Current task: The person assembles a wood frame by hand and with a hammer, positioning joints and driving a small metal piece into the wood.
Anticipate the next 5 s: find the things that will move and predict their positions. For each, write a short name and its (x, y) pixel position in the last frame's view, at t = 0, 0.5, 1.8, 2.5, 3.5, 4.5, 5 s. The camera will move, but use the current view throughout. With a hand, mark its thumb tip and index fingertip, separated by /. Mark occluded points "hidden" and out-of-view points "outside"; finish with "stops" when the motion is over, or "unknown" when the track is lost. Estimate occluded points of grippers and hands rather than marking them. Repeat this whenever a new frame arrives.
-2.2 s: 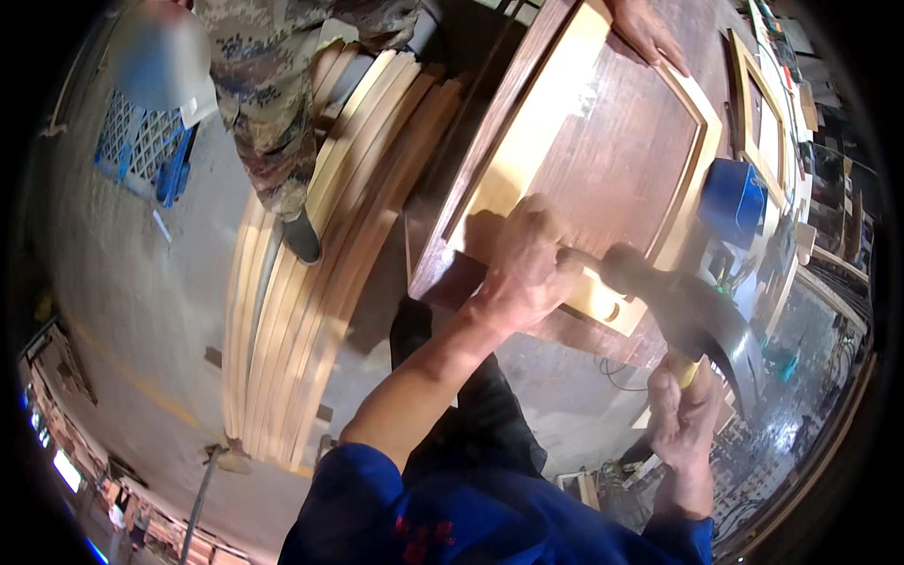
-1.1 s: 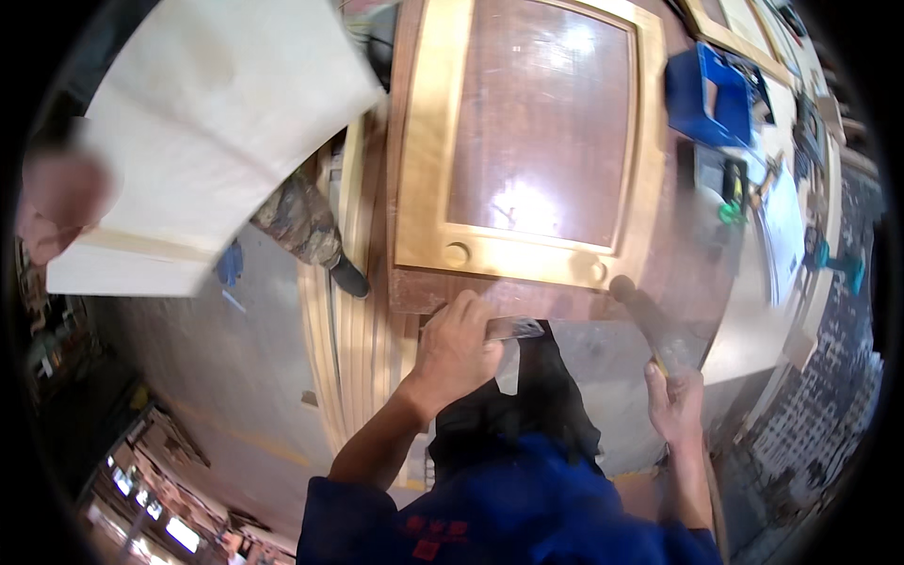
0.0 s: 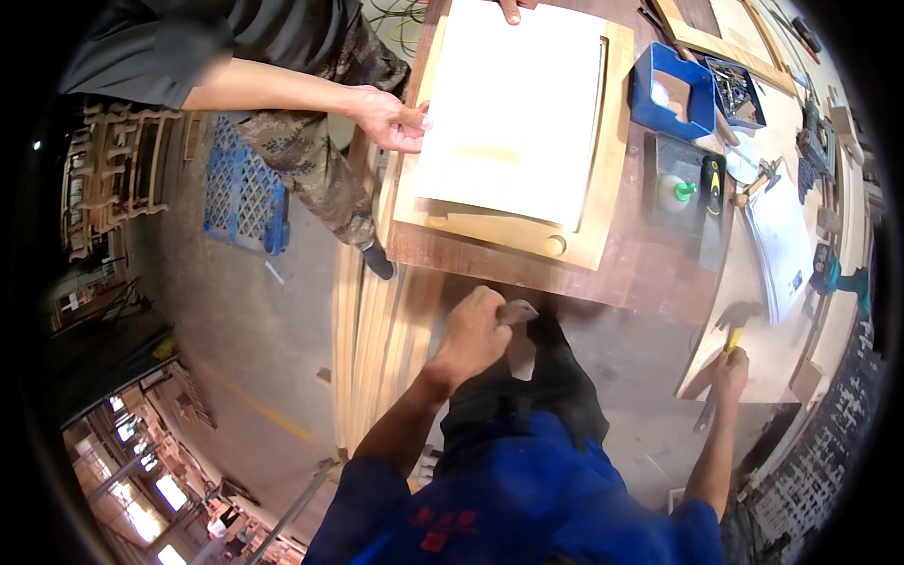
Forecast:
flat metal chisel blade: (514, 312) (451, 268) (445, 257) (458, 266) (467, 298) (397, 297) (349, 249)
left hand: (500, 320)/(500, 306) (442, 280)/(438, 267) (431, 267)/(428, 240) (450, 276)/(449, 260) (469, 305)/(467, 290) (422, 300)/(415, 302) (360, 233)/(369, 227)
right hand: (726, 354)/(729, 355) (728, 354)/(735, 348) (734, 356)/(738, 354) (730, 347)/(734, 347) (723, 343)/(728, 343) (701, 322)/(705, 311) (570, 176)/(565, 165)

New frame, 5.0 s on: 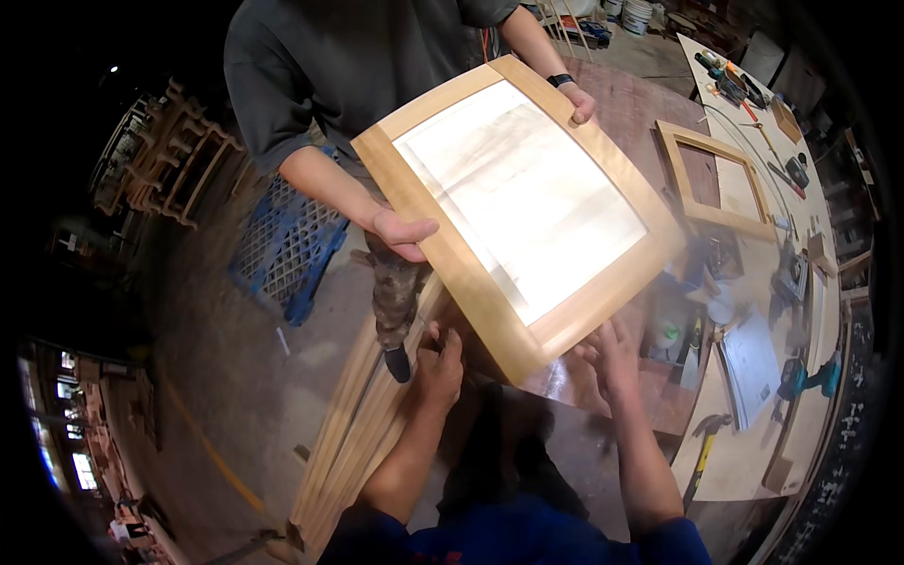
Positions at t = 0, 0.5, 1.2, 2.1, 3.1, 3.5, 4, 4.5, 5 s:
claw hammer with yellow and black handle: (703, 455) (703, 455) (703, 455) (703, 455) (703, 455) (703, 455) (703, 455) (704, 454) (663, 454)
flat metal chisel blade: (434, 339) (458, 334) (471, 311) (459, 336) (466, 311) (453, 320) (471, 307) (462, 330) (542, 396)
wooden door frame with two round holes: (520, 205) (548, 208) (564, 233) (551, 274) (570, 274) (558, 282) (568, 282) (563, 300) (563, 300)
pale thin wooden panel: (520, 198) (548, 206) (573, 236) (554, 272) (573, 268) (716, 299) (759, 366) (749, 375) (749, 375)
left hand: (450, 328)/(451, 327) (466, 307)/(468, 296) (484, 294)/(503, 279) (476, 354)/(473, 337) (477, 348)/(501, 318) (474, 344)/(474, 320) (485, 335)/(478, 291) (472, 338)/(462, 335) (546, 394)/(553, 384)
right hand: (604, 318)/(598, 311) (612, 298)/(611, 283) (573, 345)/(576, 317) (562, 384)/(561, 358) (538, 361)/(560, 319) (759, 381)/(747, 371) (755, 435)/(743, 432) (707, 458)/(710, 456) (671, 470)/(674, 476)

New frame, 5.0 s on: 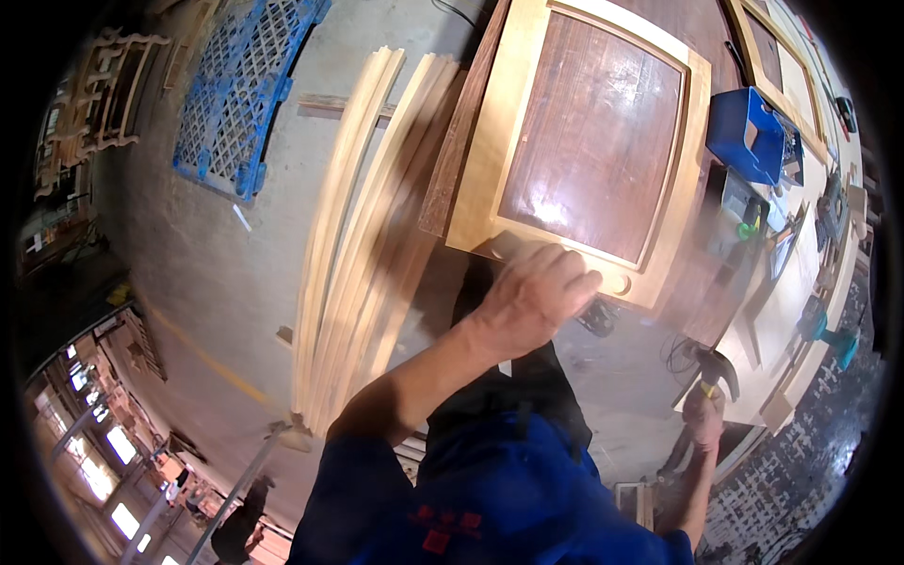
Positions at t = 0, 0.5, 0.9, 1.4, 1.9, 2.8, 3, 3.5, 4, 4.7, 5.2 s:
claw hammer with yellow and black handle: (706, 393) (675, 387) (667, 383) (665, 376) (662, 376) (672, 377) (673, 375) (668, 368) (643, 344) (662, 372) (704, 384)
flat metal chisel blade: (572, 297) (545, 275) (551, 270) (562, 272) (554, 269) (583, 254) (582, 257) (567, 265) (564, 268) (540, 269) (568, 281)
left hand: (579, 293)/(591, 280) (575, 280)/(567, 279) (588, 274)/(576, 273) (583, 288)/(586, 274) (585, 265)/(583, 256) (583, 261)/(579, 252) (583, 262)/(580, 250) (574, 246)/(547, 255) (568, 238)/(540, 249) (552, 231)/(528, 241) (586, 269)/(575, 266)
right hand: (696, 391)/(698, 400) (667, 393)/(671, 397) (662, 395)/(660, 388) (660, 387)/(660, 387) (660, 385)/(663, 390) (666, 388)/(664, 384) (666, 384)/(666, 383) (658, 392)/(672, 368) (633, 379)/(654, 372) (644, 402)/(654, 377) (675, 398)/(701, 365)

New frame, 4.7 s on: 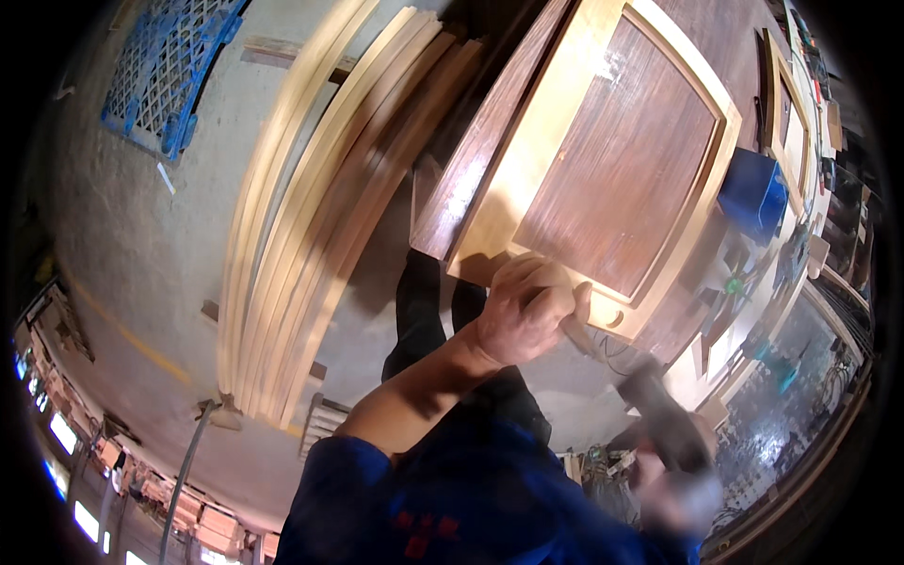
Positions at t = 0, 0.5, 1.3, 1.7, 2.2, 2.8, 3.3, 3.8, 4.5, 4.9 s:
claw hammer with yellow and black handle: (661, 424) (698, 442) (648, 242) stops
flat metal chisel blade: (573, 331) (588, 334) (550, 333) (531, 346) (538, 325) (537, 317) (525, 313) (522, 315) (526, 310) (514, 309)
left hand: (585, 284)/(567, 300) (603, 320)/(601, 323) (571, 350)/(584, 338) (526, 299)/(524, 301) (529, 289)/(530, 313) (526, 288)/(538, 307) (514, 282)/(529, 303) (512, 282)/(526, 303) (527, 276)/(533, 303) (519, 273)/(522, 308)
right hand: (638, 443)/(648, 421) (674, 450)/(692, 418) (591, 361)/(570, 388) (536, 356)/(528, 362) (548, 337)/(536, 341) (546, 324)/(537, 328) (520, 328)/(525, 337) (522, 317)/(524, 328) (521, 312)/(521, 325) (514, 299)/(510, 310)

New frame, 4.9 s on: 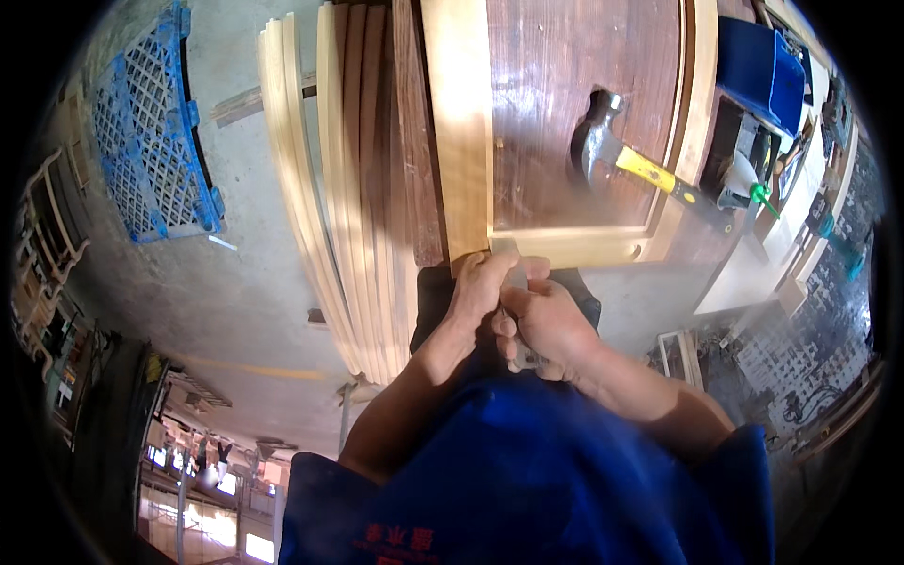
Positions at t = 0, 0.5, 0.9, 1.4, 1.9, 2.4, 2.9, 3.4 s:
flat metal chisel blade: (513, 290) (510, 311) (475, 320) (458, 309) (454, 308) (456, 301) (454, 297) (499, 286)
left hand: (511, 254)/(533, 271) (527, 264)/(536, 296) (491, 280)/(492, 290) (478, 271)/(481, 283) (468, 267)/(458, 277) (472, 262)/(463, 275) (470, 256)/(456, 274) (514, 228)/(505, 262)
right hand: (502, 292)/(500, 303) (517, 292)/(504, 328) (482, 294)/(471, 326) (477, 284)/(462, 315) (472, 288)/(453, 300) (474, 276)/(457, 286) (471, 271)/(461, 276) (515, 263)/(508, 282)

